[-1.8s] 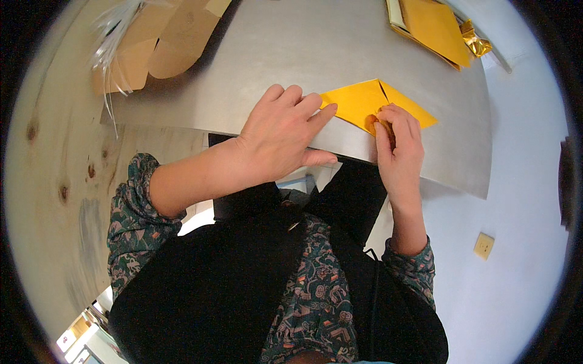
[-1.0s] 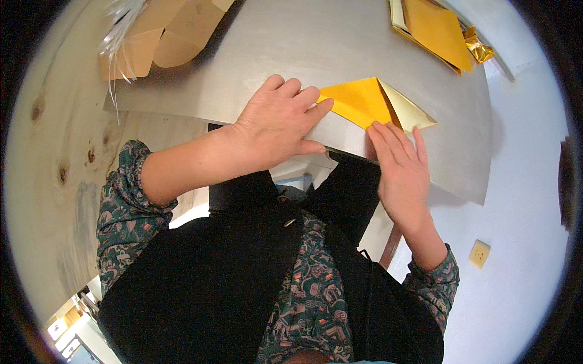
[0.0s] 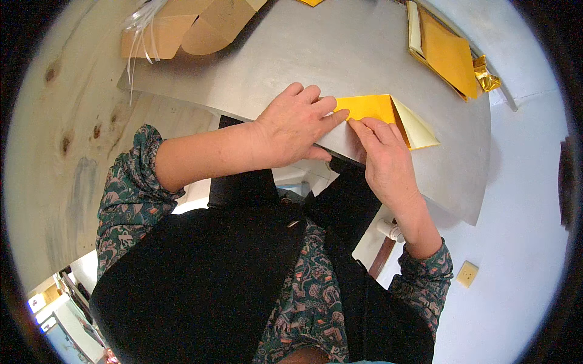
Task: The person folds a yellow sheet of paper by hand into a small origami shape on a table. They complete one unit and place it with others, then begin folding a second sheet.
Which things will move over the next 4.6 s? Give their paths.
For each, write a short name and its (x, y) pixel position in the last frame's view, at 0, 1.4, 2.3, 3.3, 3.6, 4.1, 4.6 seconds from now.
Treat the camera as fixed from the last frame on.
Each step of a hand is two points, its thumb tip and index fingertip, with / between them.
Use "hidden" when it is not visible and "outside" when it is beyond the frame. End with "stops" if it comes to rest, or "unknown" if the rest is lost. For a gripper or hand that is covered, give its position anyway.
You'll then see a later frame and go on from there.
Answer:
folded yellow-gold foil paper: (381, 112) (380, 114) (385, 113) (366, 139) (367, 136) (377, 117) (373, 119)
left hand: (320, 156)/(344, 112) (315, 146)/(331, 107) (342, 159)/(354, 117) (318, 148)/(330, 127) (328, 128)/(337, 118) (356, 110)/(364, 89) (357, 138)/(363, 102)

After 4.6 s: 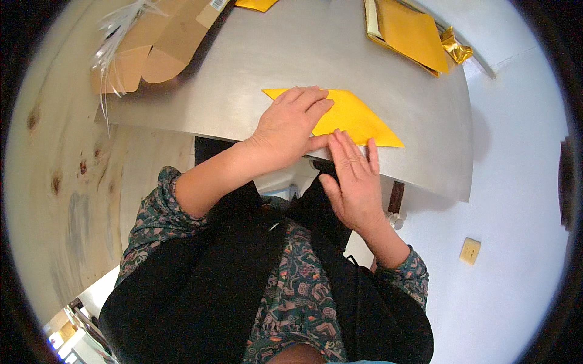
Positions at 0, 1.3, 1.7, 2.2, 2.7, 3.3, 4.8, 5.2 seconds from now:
folded yellow-gold foil paper: (339, 116) (329, 115) (327, 114) (326, 114) (326, 121) (327, 124) (326, 101) (330, 96)
left hand: (326, 137)/(327, 101) (311, 140)/(311, 99) (270, 140)/(266, 96) (283, 116)/(292, 93) (270, 148)/(274, 128) (256, 144)/(262, 119) (298, 176)/(307, 138) (301, 137)/(311, 110)
right hand: (326, 174)/(335, 137) (337, 119)/(339, 90) (337, 118)/(338, 90) (333, 122)/(334, 93) (326, 152)/(327, 111) (326, 161)/(328, 118) (340, 105)/(337, 74) (339, 100)/(349, 67)

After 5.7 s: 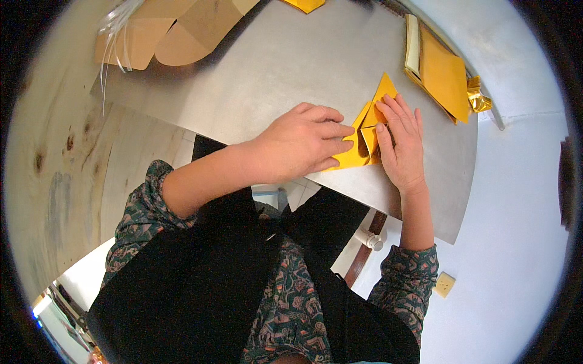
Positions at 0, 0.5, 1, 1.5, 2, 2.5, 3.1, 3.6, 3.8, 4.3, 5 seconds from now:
left hand: (328, 164)/(345, 143) (335, 187)/(355, 157) (336, 188)/(355, 158) (337, 187)/(354, 159) (333, 188)/(354, 158) (333, 186)/(354, 156) (331, 185)/(354, 157) (331, 184)/(352, 155) (333, 186)/(355, 155) (336, 187)/(356, 156) (338, 182)/(359, 153)
right hand: (379, 125)/(379, 104) (377, 130)/(378, 107) (377, 131)/(377, 107) (375, 132)/(378, 106) stops

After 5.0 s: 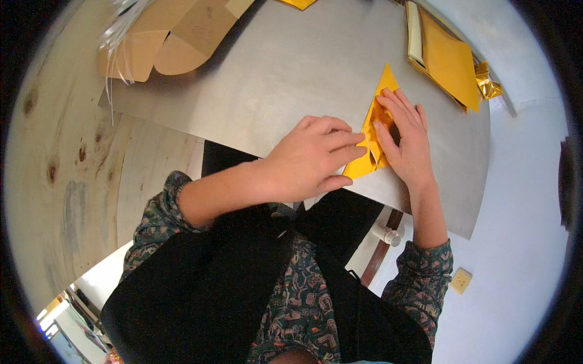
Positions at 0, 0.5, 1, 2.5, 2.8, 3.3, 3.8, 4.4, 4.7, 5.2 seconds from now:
folded yellow-gold foil paper: (373, 129) (371, 130) (371, 130) (374, 130) (375, 129) (373, 130) (374, 133) (371, 148) (371, 150) (375, 138)
left hand: (344, 177)/(363, 147) (366, 111)/(378, 92) (361, 120)/(377, 90) (358, 132)/(373, 95) (360, 134)/(376, 97) (359, 132)/(387, 97) (357, 133)/(387, 99) (352, 148)/(383, 111) (350, 156)/(380, 112) (344, 155)/(381, 111)
right hand: (377, 125)/(380, 99) (375, 124)/(380, 99) (374, 130)/(379, 97) (386, 172)/(391, 138) (380, 141)/(387, 113) (378, 134)/(394, 105) (378, 154)/(389, 124) (361, 197)/(374, 174) (363, 195)/(372, 178) (375, 175)/(380, 175)

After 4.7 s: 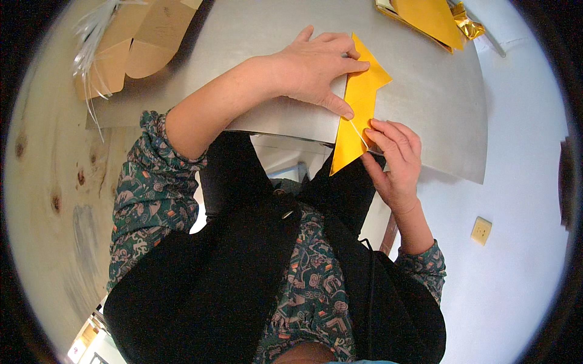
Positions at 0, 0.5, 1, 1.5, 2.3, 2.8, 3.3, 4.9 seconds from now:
folded yellow-gold foil paper: (362, 105) (362, 92) (363, 88) (362, 88) (363, 91) (365, 90) (365, 91) (367, 100)
left hand: (342, 115)/(363, 66) (335, 115)/(363, 65) (345, 93)/(360, 62) (345, 95)/(362, 64) (346, 96)/(363, 64) (345, 93)/(360, 63) (348, 93)/(363, 64) (343, 112)/(367, 66)
right hand: (364, 153)/(369, 132) (371, 129)/(376, 128) (368, 121)/(381, 129) (366, 120)/(378, 128) (387, 136)/(391, 131) (336, 164)/(350, 122) (336, 161)/(352, 118) (367, 147)/(362, 132)

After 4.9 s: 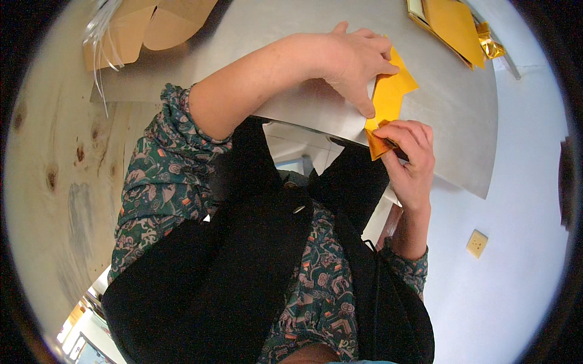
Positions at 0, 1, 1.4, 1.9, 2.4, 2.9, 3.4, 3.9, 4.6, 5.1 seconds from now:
folded yellow-gold foil paper: (388, 102) (386, 88) (385, 87) (387, 86) (384, 113) (398, 117) (388, 98) stops
left hand: (362, 110)/(390, 68) (353, 109)/(388, 68) (370, 86)/(383, 65) (371, 90)/(385, 66) (366, 122)/(382, 92) (382, 126)/(370, 89) (376, 108)/(376, 107) (381, 111)/(386, 110) (380, 102)/(381, 105) (382, 108)/(385, 110)
right hand: (383, 148)/(380, 133) (378, 119)/(388, 98) (375, 118)/(385, 96) (390, 116)/(403, 98) (371, 163)/(369, 151) (393, 152)/(394, 139) (411, 140)/(399, 128) (414, 135)/(403, 133) (399, 140)/(397, 133) (405, 142)/(405, 140)

